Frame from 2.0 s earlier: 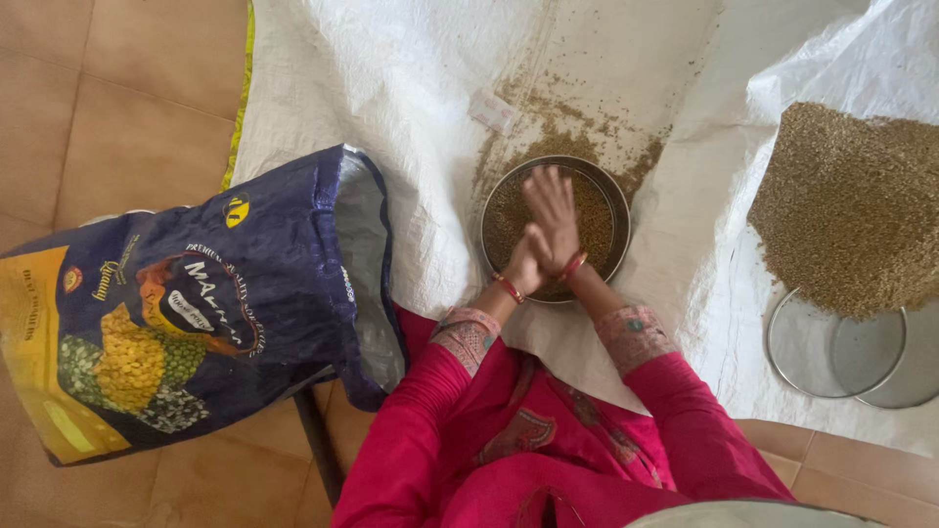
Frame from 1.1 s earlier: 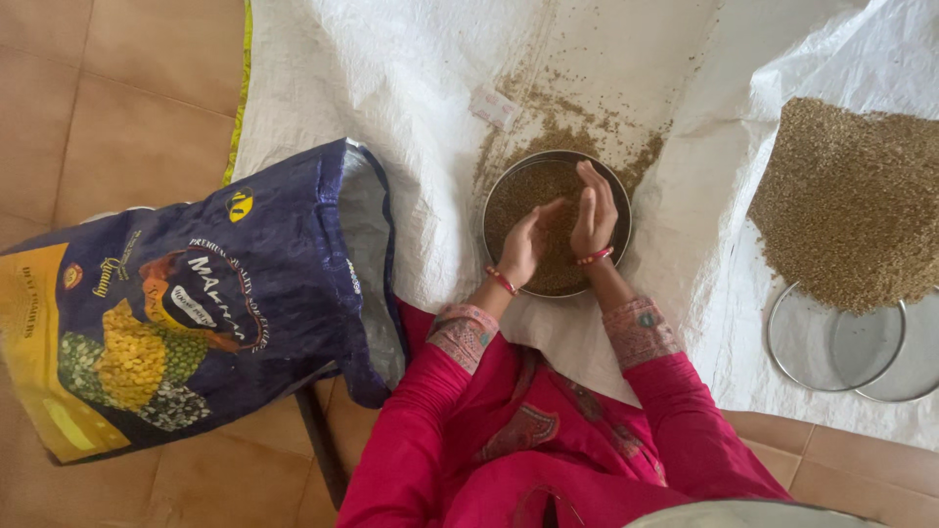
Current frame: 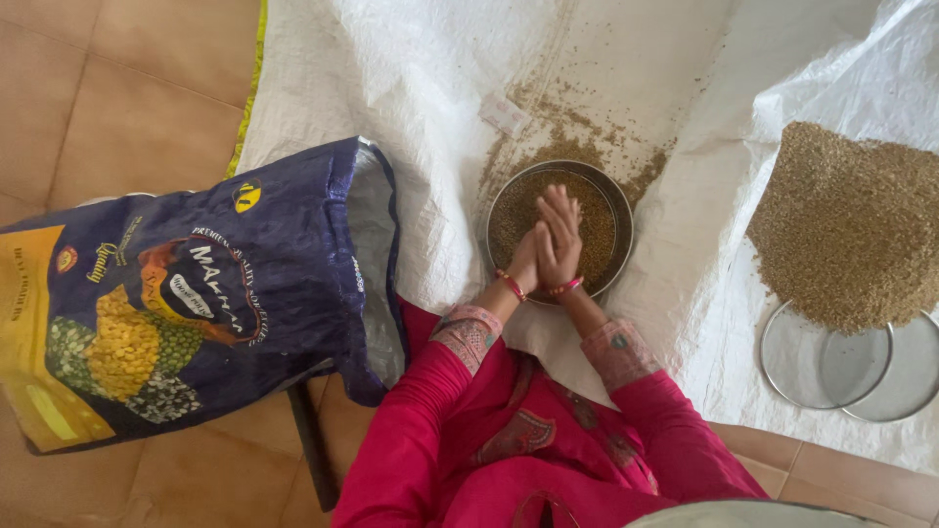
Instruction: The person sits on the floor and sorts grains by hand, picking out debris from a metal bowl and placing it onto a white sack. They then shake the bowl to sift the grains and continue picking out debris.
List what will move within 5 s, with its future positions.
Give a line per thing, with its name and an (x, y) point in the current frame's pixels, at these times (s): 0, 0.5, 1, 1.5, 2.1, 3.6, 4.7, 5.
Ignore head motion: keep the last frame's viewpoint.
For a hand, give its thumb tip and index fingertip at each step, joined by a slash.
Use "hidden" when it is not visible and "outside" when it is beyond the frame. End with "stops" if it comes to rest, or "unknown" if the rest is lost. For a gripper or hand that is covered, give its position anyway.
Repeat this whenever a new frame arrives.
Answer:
left hand: (542, 217)/(563, 213) (543, 221)/(566, 216) (561, 239)/(569, 216) (541, 222)/(561, 217) (538, 222)/(558, 217) (540, 219)/(562, 215) (546, 225)/(565, 222) (552, 223)/(579, 224)
right hand: (548, 223)/(542, 199) (545, 226)/(534, 199) (532, 244)/(515, 216) (548, 217)/(539, 186) (536, 222)/(522, 194) (544, 216)/(539, 181) (552, 213)/(546, 179) (620, 197)/(590, 178)

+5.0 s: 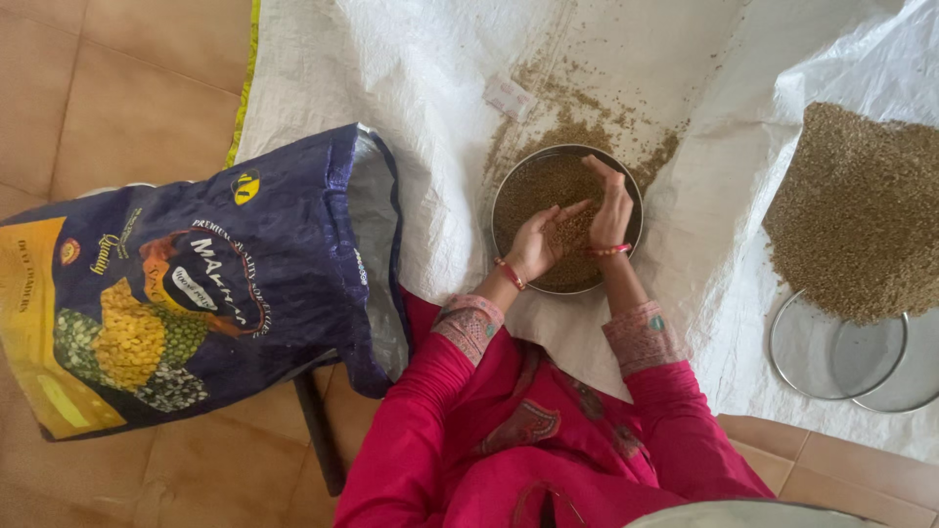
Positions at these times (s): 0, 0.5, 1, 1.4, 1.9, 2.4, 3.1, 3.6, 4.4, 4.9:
left hand: (553, 206)/(582, 206) (573, 217)/(569, 191) (524, 197)/(541, 196) (545, 201)/(569, 194) (541, 201)/(567, 193) (537, 200)/(564, 192) (542, 196)/(577, 186) (569, 215)/(578, 188) (544, 206)/(575, 193) (545, 204)/(574, 188)
right hand: (624, 179)/(593, 159) (597, 173)/(589, 163) (569, 200)/(554, 189) (547, 200)/(540, 177) (542, 205)/(534, 176) (543, 203)/(530, 174) (532, 223)/(517, 192) (536, 217)/(525, 183) (533, 231)/(521, 189) (532, 229)/(523, 185)

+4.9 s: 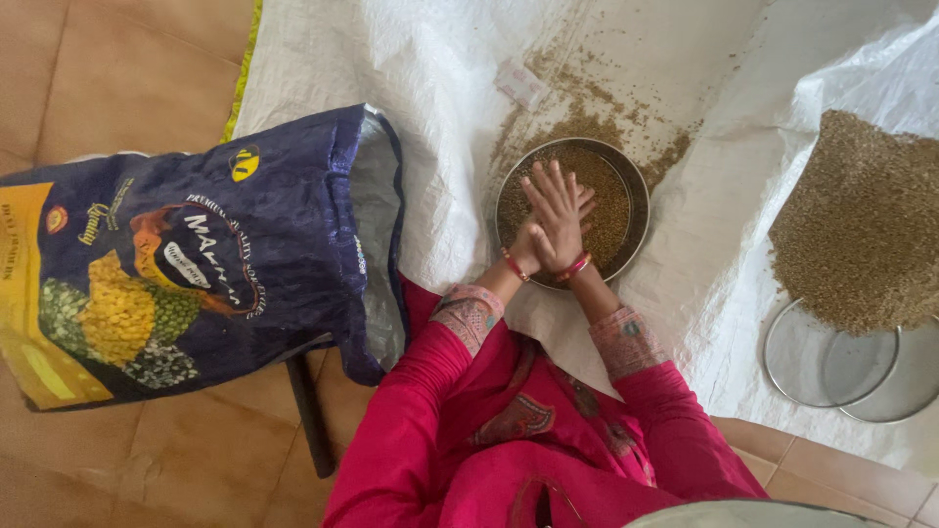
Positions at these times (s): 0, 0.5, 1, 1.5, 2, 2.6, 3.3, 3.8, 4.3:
left hand: (549, 199)/(578, 183) (556, 204)/(576, 199) (538, 202)/(560, 182) (556, 205)/(573, 185) (550, 200)/(573, 192) (550, 207)/(555, 175) (568, 189)/(550, 144) (511, 139)/(508, 124) (505, 145)/(510, 135)
right hand: (536, 224)/(528, 179) (570, 185)/(576, 140) (530, 243)/(515, 193) (532, 222)/(525, 172) (548, 202)/(554, 152) (531, 249)/(522, 191) (627, 213)/(602, 163) (548, 231)/(537, 214) (566, 267)/(555, 254)

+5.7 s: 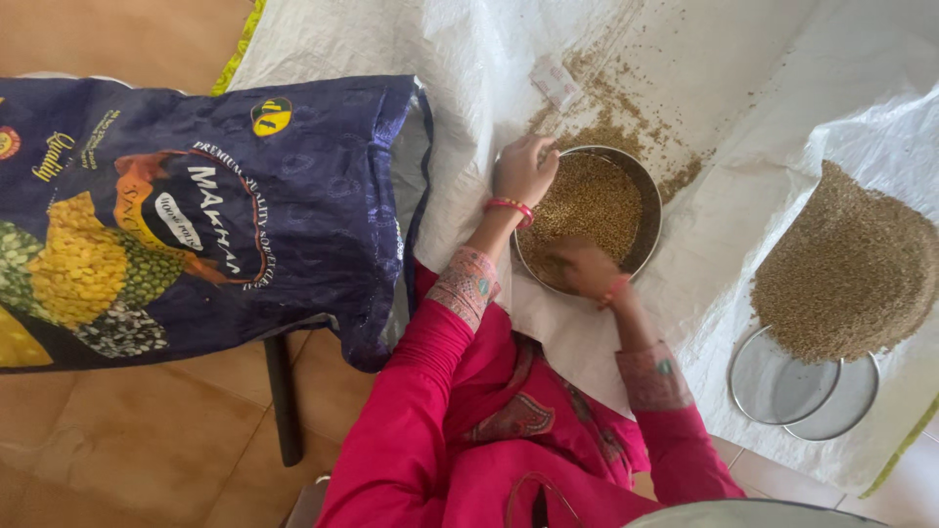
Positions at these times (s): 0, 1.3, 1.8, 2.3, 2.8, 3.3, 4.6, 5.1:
left hand: (555, 150)/(552, 139) (548, 156)/(549, 146) (552, 158)/(555, 154) stops
right hand: (558, 264)/(543, 248) (598, 240)/(590, 213) (589, 207)/(592, 174) (536, 214)/(541, 187) (624, 220)/(625, 202) (607, 206)/(614, 178) (569, 279)/(546, 272) (588, 211)/(579, 181)

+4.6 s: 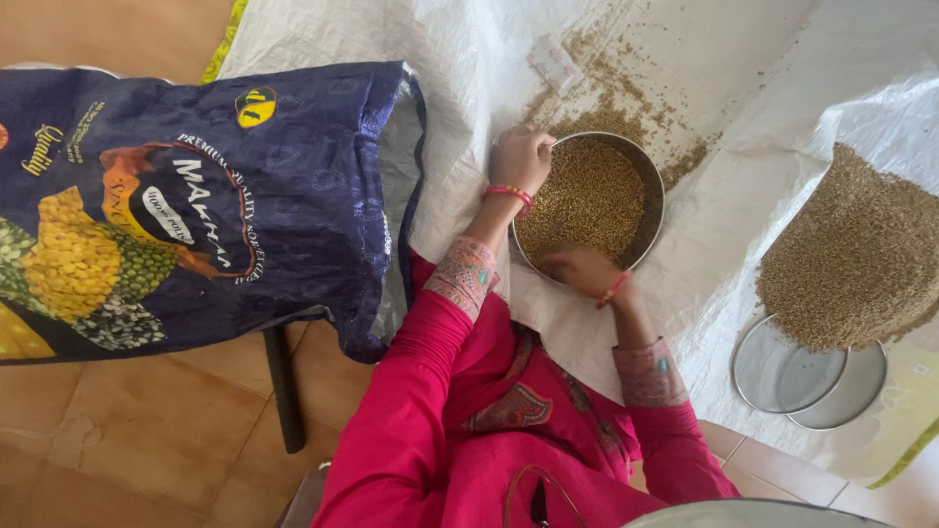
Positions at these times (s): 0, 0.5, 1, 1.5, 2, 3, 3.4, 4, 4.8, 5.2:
right hand: (563, 268)/(541, 260) (584, 198)/(575, 167) (576, 261)/(569, 230) (598, 246)/(610, 231) (599, 250)/(582, 240) (554, 271)/(536, 262) (562, 226)/(558, 193) (575, 191)/(593, 166) (581, 239)/(574, 231) (596, 230)/(580, 214)

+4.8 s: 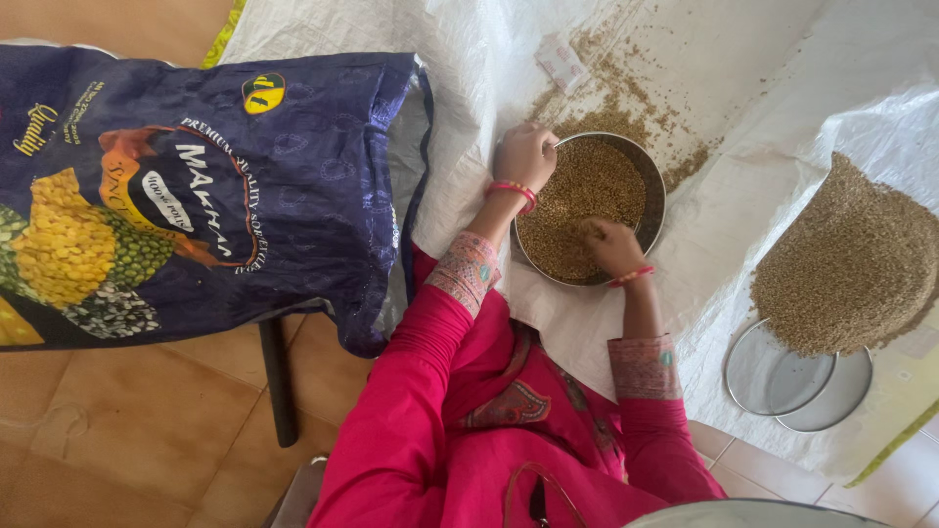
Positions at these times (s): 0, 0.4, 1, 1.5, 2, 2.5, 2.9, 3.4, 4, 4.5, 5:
left hand: (552, 146)/(555, 145) (554, 146)/(556, 144) (552, 147)/(555, 145) (552, 147)/(555, 145) (560, 147)/(561, 133) (593, 215)/(596, 212) (590, 217)/(593, 210) (596, 213)/(593, 205) (592, 200)/(594, 197) (595, 201)/(599, 192) (594, 198)/(605, 183)
right hand: (583, 236)/(577, 227) (601, 227)/(585, 210) (587, 233)/(583, 204) (591, 223)/(583, 207) (602, 215)/(590, 199) (619, 205)/(602, 192) (620, 205)/(601, 194) (626, 204)/(607, 194) (604, 207)/(609, 188) (602, 205)/(612, 190) (599, 206)/(604, 199)

